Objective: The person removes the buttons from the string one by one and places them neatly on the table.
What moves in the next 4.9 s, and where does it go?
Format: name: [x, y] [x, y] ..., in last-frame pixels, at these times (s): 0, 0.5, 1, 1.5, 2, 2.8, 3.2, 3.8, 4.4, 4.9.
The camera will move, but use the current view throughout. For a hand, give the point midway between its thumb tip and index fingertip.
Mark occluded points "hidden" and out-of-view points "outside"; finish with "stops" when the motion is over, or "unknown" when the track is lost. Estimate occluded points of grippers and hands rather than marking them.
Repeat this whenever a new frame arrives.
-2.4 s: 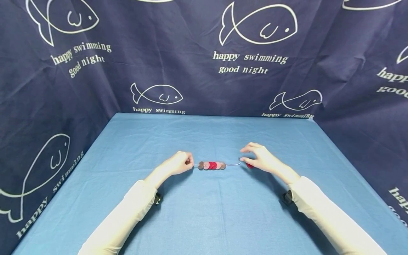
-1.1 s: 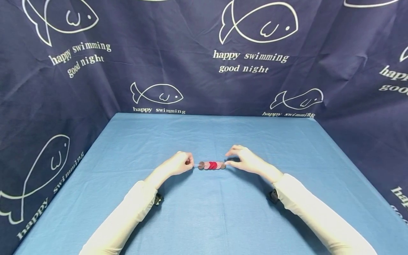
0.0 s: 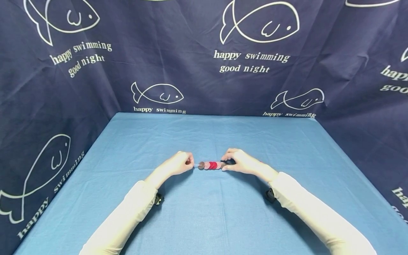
brown button: [223, 165] [223, 164] [223, 165] [224, 164] [225, 164] [227, 164] [228, 164] [231, 164] [234, 163] [237, 163]
right hand: [226, 166] [225, 168] [225, 168] [226, 167] [227, 167] [230, 166] [232, 165] [234, 165] [237, 164] [239, 164]

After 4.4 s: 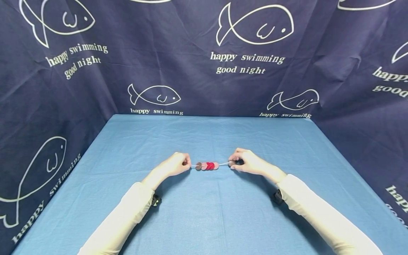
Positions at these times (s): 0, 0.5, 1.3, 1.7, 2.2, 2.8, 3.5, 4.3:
brown button: [231, 164] [234, 164] [237, 163] [239, 163] [239, 161] [238, 162] [238, 162] [243, 161]
right hand: [234, 165] [236, 164] [240, 163] [242, 163] [242, 161] [241, 162] [241, 162] [247, 161]

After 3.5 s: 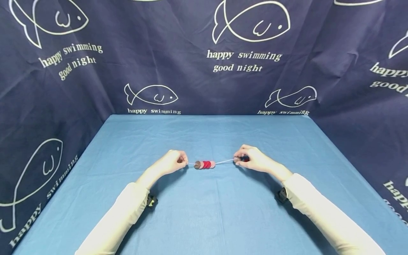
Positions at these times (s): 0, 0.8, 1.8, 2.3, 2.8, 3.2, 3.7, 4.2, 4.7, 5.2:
brown button: [237, 161] [242, 160] [251, 160] [257, 161] [262, 161] [264, 162] [264, 162] [263, 163] stops
right hand: [239, 161] [245, 160] [255, 160] [262, 160] [267, 161] [269, 161] [268, 162] [267, 164] stops

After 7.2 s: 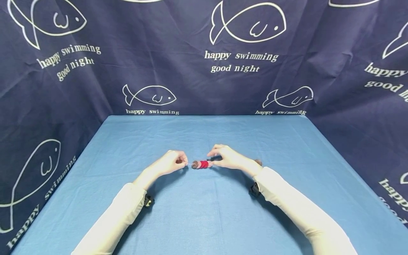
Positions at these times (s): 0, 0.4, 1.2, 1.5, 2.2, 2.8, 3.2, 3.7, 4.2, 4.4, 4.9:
pink button: [210, 164] [209, 163] [210, 163] [210, 163] [211, 164] [214, 163] [216, 163] [220, 162] [223, 162] [225, 161] [227, 161]
right hand: [213, 161] [211, 164] [210, 166] [210, 166] [213, 166] [216, 164] [219, 164] [223, 164] [225, 163] [227, 162] [230, 162]

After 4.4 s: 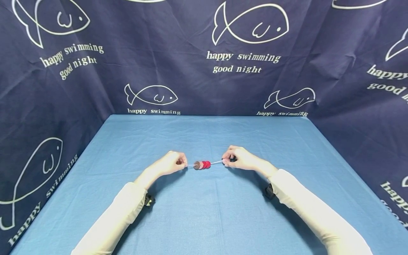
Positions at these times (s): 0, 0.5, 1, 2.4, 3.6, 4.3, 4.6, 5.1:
pink button: [226, 161] [228, 161] [231, 161] [237, 160] [244, 161] [248, 161] [250, 161] [253, 161]
right hand: [228, 163] [231, 163] [233, 162] [240, 160] [247, 160] [252, 161] [253, 161] [256, 161]

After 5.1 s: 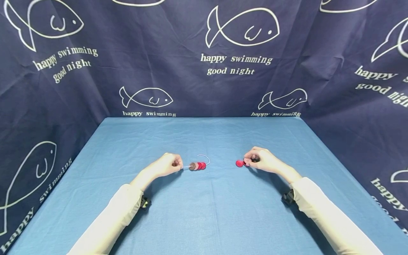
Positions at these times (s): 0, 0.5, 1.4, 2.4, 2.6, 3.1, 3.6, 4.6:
pink button: [247, 161] [250, 161] [256, 161] [259, 162] stops
right hand: [251, 160] [254, 160] [259, 161] [263, 162] stops

